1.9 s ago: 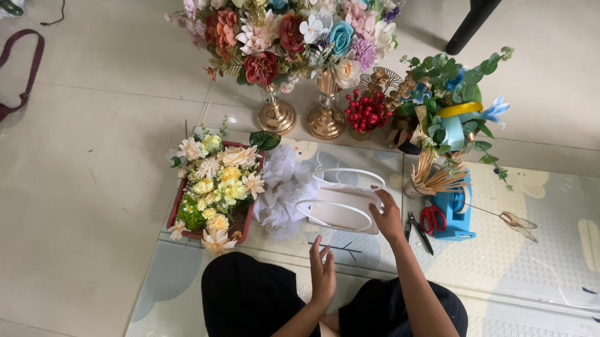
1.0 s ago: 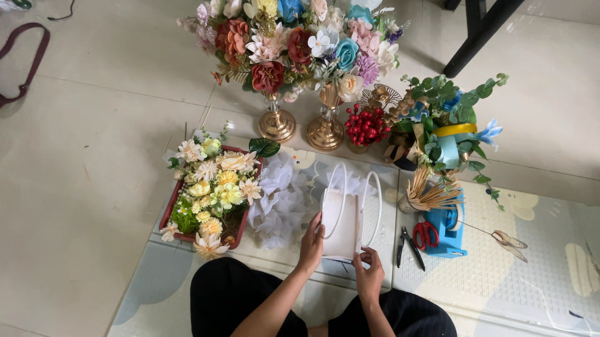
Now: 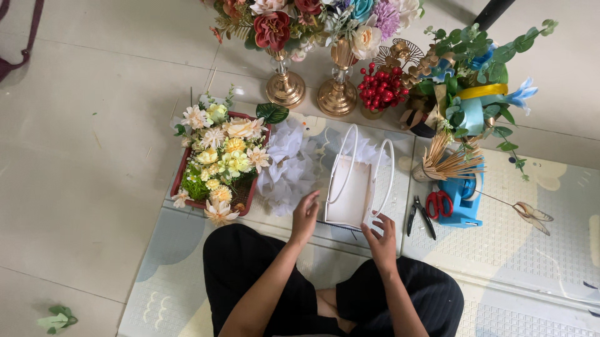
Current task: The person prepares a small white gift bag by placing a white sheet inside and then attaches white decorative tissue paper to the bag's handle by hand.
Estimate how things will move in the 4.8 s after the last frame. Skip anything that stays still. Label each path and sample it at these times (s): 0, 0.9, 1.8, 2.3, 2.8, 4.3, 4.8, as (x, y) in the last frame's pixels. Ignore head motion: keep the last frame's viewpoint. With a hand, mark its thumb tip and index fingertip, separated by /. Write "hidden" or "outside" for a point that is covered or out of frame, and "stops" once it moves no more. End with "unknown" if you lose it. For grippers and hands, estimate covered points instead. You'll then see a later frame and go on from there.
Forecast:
white tissue paper tuft on a stick: hidden hidden (275, 187) (274, 183) (266, 175) (264, 127) (261, 123)
left hand: (317, 201)/(317, 188) (266, 181)/(267, 172) (275, 204)/(272, 200) (274, 197)/(272, 194) (275, 193)/(270, 188) (274, 156)/(273, 145) (273, 156)/(271, 143)
right hand: (362, 225)/(374, 214) (368, 210)/(362, 197) (369, 211)/(364, 199) (368, 211)/(362, 199) (368, 211)/(363, 198) (392, 220)/(392, 210) (306, 208)/(295, 191)

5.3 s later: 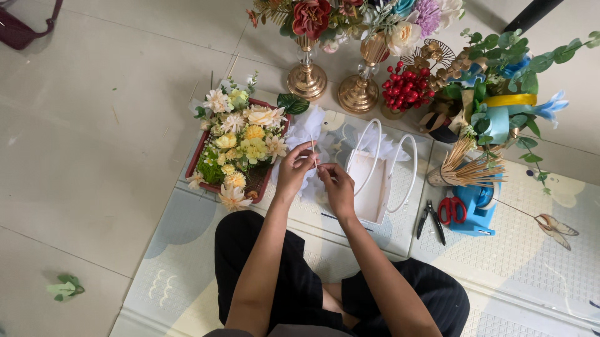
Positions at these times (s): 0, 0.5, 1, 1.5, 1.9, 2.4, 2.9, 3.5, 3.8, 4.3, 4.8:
white tissue paper tuft on a stick: (310, 124) (319, 128) (345, 136) (345, 139) (341, 141) (348, 154) (356, 150) (351, 146) (358, 145) (349, 139) (334, 147)
left hand: (315, 154)/(314, 141) (331, 151)/(331, 149) (353, 155)/(351, 154) (354, 155)/(353, 155) (353, 157)/(350, 155) (356, 161)/(348, 157) (358, 161)/(353, 155) (357, 160)/(351, 157) (351, 161)/(349, 153) (349, 159)/(350, 154) (348, 155)/(346, 154)
right hand: (321, 168)/(319, 168) (343, 225)/(337, 214) (412, 226)/(404, 218) (401, 189)/(397, 181) (390, 189)/(391, 178) (388, 189)/(392, 178) (393, 183)/(393, 176) (355, 165)/(356, 164) (353, 167)/(356, 166) (353, 164)/(353, 164) (354, 168)/(352, 164)

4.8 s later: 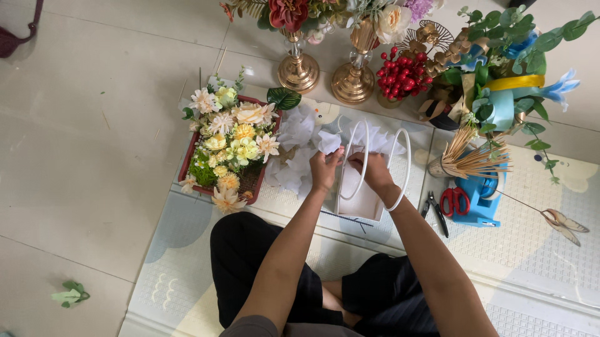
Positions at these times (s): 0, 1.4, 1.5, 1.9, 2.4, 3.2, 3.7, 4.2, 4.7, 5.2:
white tissue paper tuft on a stick: (328, 142) (341, 138) stops
left hand: (342, 150)/(341, 148) (347, 146)/(343, 147) (346, 148)/(344, 149) (346, 148)/(339, 148) (347, 152)/(343, 149) (352, 147)/(347, 148) (332, 132)/(332, 114) (262, 174)/(262, 158) (295, 190)/(302, 184) (303, 182)/(300, 180)
right hand: (350, 163)/(347, 159) (351, 163)/(350, 159) (351, 164)/(351, 160) (352, 165)/(353, 161) (352, 164)/(352, 160) (353, 164)/(353, 161) (353, 165)/(352, 162) (374, 177)/(368, 169) (395, 206)/(391, 197) (393, 209)/(385, 202)

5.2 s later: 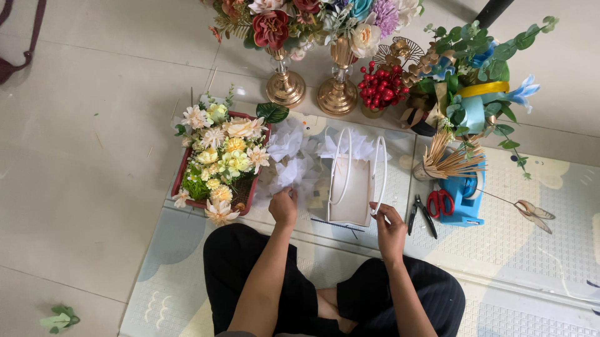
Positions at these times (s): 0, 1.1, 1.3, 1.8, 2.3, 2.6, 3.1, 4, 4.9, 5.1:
white tissue paper tuft on a stick: (290, 174) (310, 144) (329, 146) (330, 151) (330, 154) (328, 157) stops
left hand: (294, 192)/(290, 191) (320, 167)/(320, 165) (337, 167)/(334, 166) (336, 165)/(333, 165) (337, 167)/(329, 169) (334, 166)/(328, 168) (330, 165)/(325, 165) (331, 165)/(325, 166) (327, 167)/(324, 167) (321, 173)/(320, 171)
right hand: (380, 212)/(371, 206) (359, 184)/(350, 179) (352, 178)/(346, 173) (341, 176)/(340, 172) (338, 175)/(336, 171) (338, 175)/(336, 172) (338, 177)/(336, 174) (339, 178)/(338, 176) (401, 201)/(398, 191) (430, 241)/(426, 229)

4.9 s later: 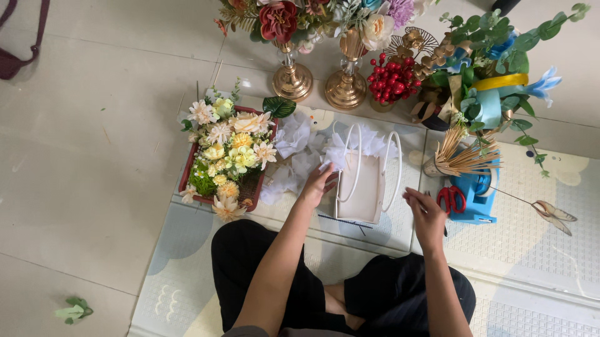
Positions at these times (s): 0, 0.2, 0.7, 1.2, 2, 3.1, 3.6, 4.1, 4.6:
white tissue paper tuft on a stick: hidden hidden (284, 177) (282, 181) (273, 173) (303, 144) (329, 145) (354, 151) (361, 154)
left hand: (334, 163)/(331, 162) (328, 169)/(326, 166) (270, 191)/(274, 172) (285, 195)/(270, 181) (272, 179)/(271, 173) (309, 160)/(292, 149) (327, 161)/(321, 151) (350, 167)/(347, 156) (355, 171)/(346, 162)
right hand: (410, 199)/(406, 189) (439, 240)/(435, 228) (435, 243)/(429, 235) (434, 242)/(427, 235) (433, 244)/(427, 237) (432, 243)/(426, 236) (409, 204)/(403, 195) (357, 174)/(358, 169) (356, 164)/(357, 163)

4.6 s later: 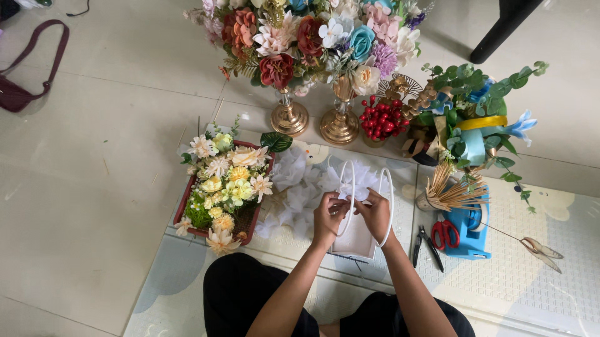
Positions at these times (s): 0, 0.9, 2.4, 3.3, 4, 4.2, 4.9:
white tissue paper tuft on a stick: (354, 188) (369, 184) (327, 208) (331, 206) stops
left hand: (349, 204)/(340, 196) (334, 217)/(335, 213) (334, 214)/(329, 209) (335, 215)/(329, 210) (337, 209)/(330, 207) (336, 209)/(330, 207) (305, 217)/(305, 211)
right hand: (349, 198)/(351, 197) (361, 201)/(364, 197) (338, 214)/(337, 213) (343, 217)/(341, 215) (345, 216)/(346, 215) (346, 217)/(344, 214) (428, 262)/(425, 250)

